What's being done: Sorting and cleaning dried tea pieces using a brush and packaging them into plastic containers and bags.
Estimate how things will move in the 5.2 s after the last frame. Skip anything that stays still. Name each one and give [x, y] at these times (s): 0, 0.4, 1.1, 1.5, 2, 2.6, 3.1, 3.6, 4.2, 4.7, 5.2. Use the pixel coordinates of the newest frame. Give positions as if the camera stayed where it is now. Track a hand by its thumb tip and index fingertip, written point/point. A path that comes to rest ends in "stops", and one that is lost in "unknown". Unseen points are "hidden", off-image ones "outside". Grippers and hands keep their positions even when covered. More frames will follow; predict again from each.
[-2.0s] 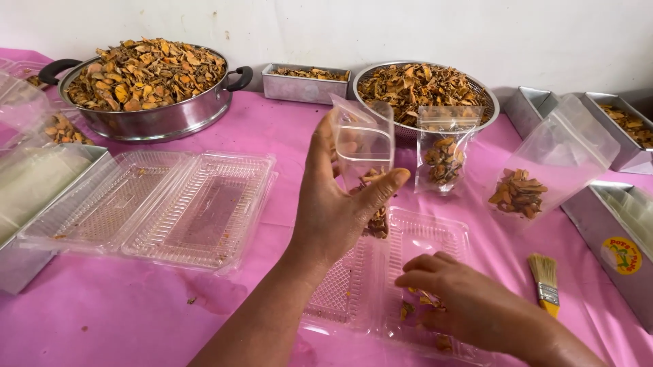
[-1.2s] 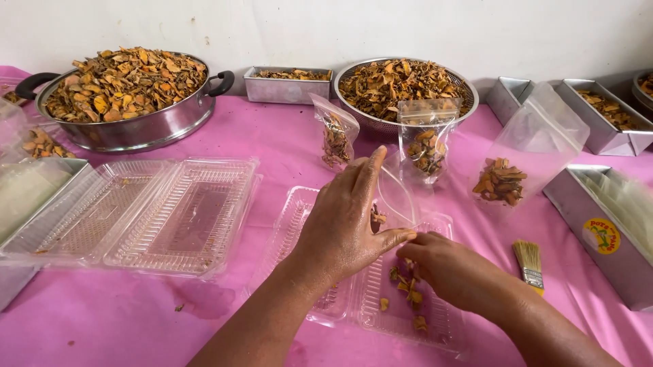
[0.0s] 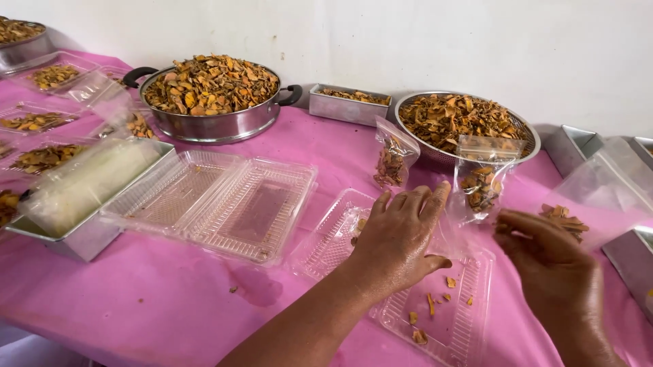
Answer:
clear zip bag of dried tea pieces: [441, 236] [460, 252] [415, 202] [437, 205] [444, 215] [447, 216] [451, 219] [451, 222] [449, 221] [450, 225] [459, 244]
handful of dried tea pieces: [505, 229] [466, 258] hidden hidden hidden hidden hidden hidden hidden hidden hidden
small bunch of dried tea pieces: hidden hidden [469, 323] [469, 323] [469, 323] [453, 335] [442, 306] [445, 298] [443, 288] [481, 263] [531, 232]
left hand: [450, 268]/[444, 183] [461, 291]/[463, 203] [415, 174]/[407, 146] [468, 231]/[426, 150] [470, 246]/[439, 163] [471, 248]/[440, 165] [475, 256]/[443, 166] [468, 261]/[447, 172] [465, 258]/[444, 170] [464, 261]/[448, 173] [466, 284]/[457, 193]
right hand: [497, 242]/[502, 219] [484, 250]/[485, 226] [474, 343]/[456, 284] [481, 300]/[468, 278] [496, 300]/[493, 309] [458, 342]/[459, 350] [448, 330]/[435, 325] [458, 290]/[445, 266] [441, 302]/[430, 299] [449, 304]/[439, 305] [522, 238]/[532, 225]

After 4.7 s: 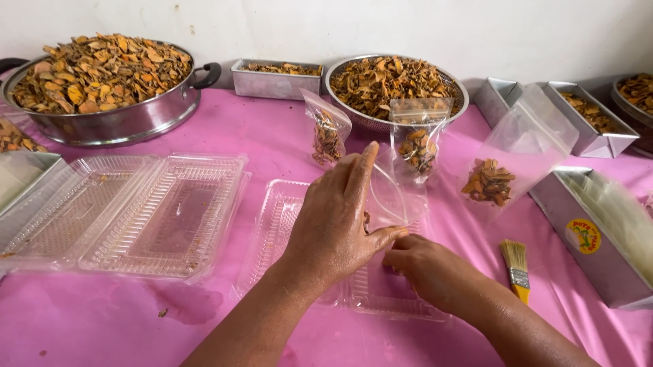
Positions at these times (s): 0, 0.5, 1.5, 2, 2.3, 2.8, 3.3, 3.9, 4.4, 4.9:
clear zip bag of dried tea pieces: [384, 199] [396, 216] [349, 180] [399, 212] [402, 219] [367, 185] [344, 187] [392, 210] [345, 178] [343, 177]
small bunch of dried tea pieces: [422, 230] [462, 192] hidden hidden hidden hidden hidden hidden hidden hidden
thin dried tea sliver: hidden [418, 288] [418, 288] [418, 288] [418, 288] [432, 287] hidden hidden hidden hidden
left hand: [403, 233]/[374, 144] [409, 254]/[387, 164] [368, 172]/[317, 116] [408, 247]/[389, 160] [413, 258]/[394, 166] [397, 201]/[339, 124] [329, 158]/[332, 136] [419, 241]/[386, 154] [317, 155]/[309, 138] [307, 150]/[290, 153]
right hand: [399, 274]/[390, 277] [454, 200]/[461, 186] [404, 261]/[402, 265] [432, 213]/[431, 214] [449, 204]/[447, 192] [430, 290]/[428, 286] [424, 253]/[434, 259] [474, 201]/[472, 189] [390, 247]/[397, 218] [402, 230]/[403, 205]

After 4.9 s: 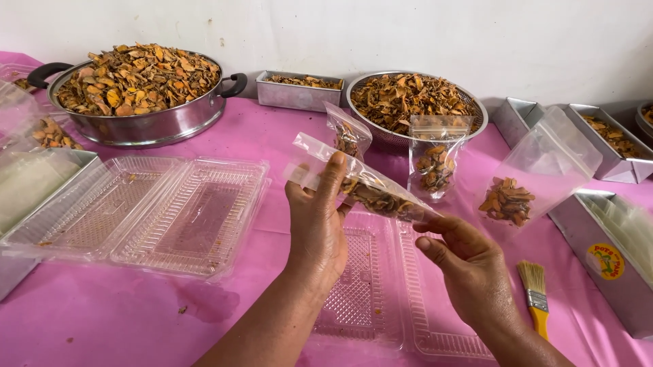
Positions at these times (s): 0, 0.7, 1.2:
clear zip bag of dried tea pieces: [365, 188] [375, 196] [375, 194]
left hand: [335, 160]/[314, 162] [350, 166]/[325, 169] [353, 168]/[325, 167]
right hand: [420, 244]/[422, 218] [437, 239]/[439, 235] [436, 241]/[438, 227]

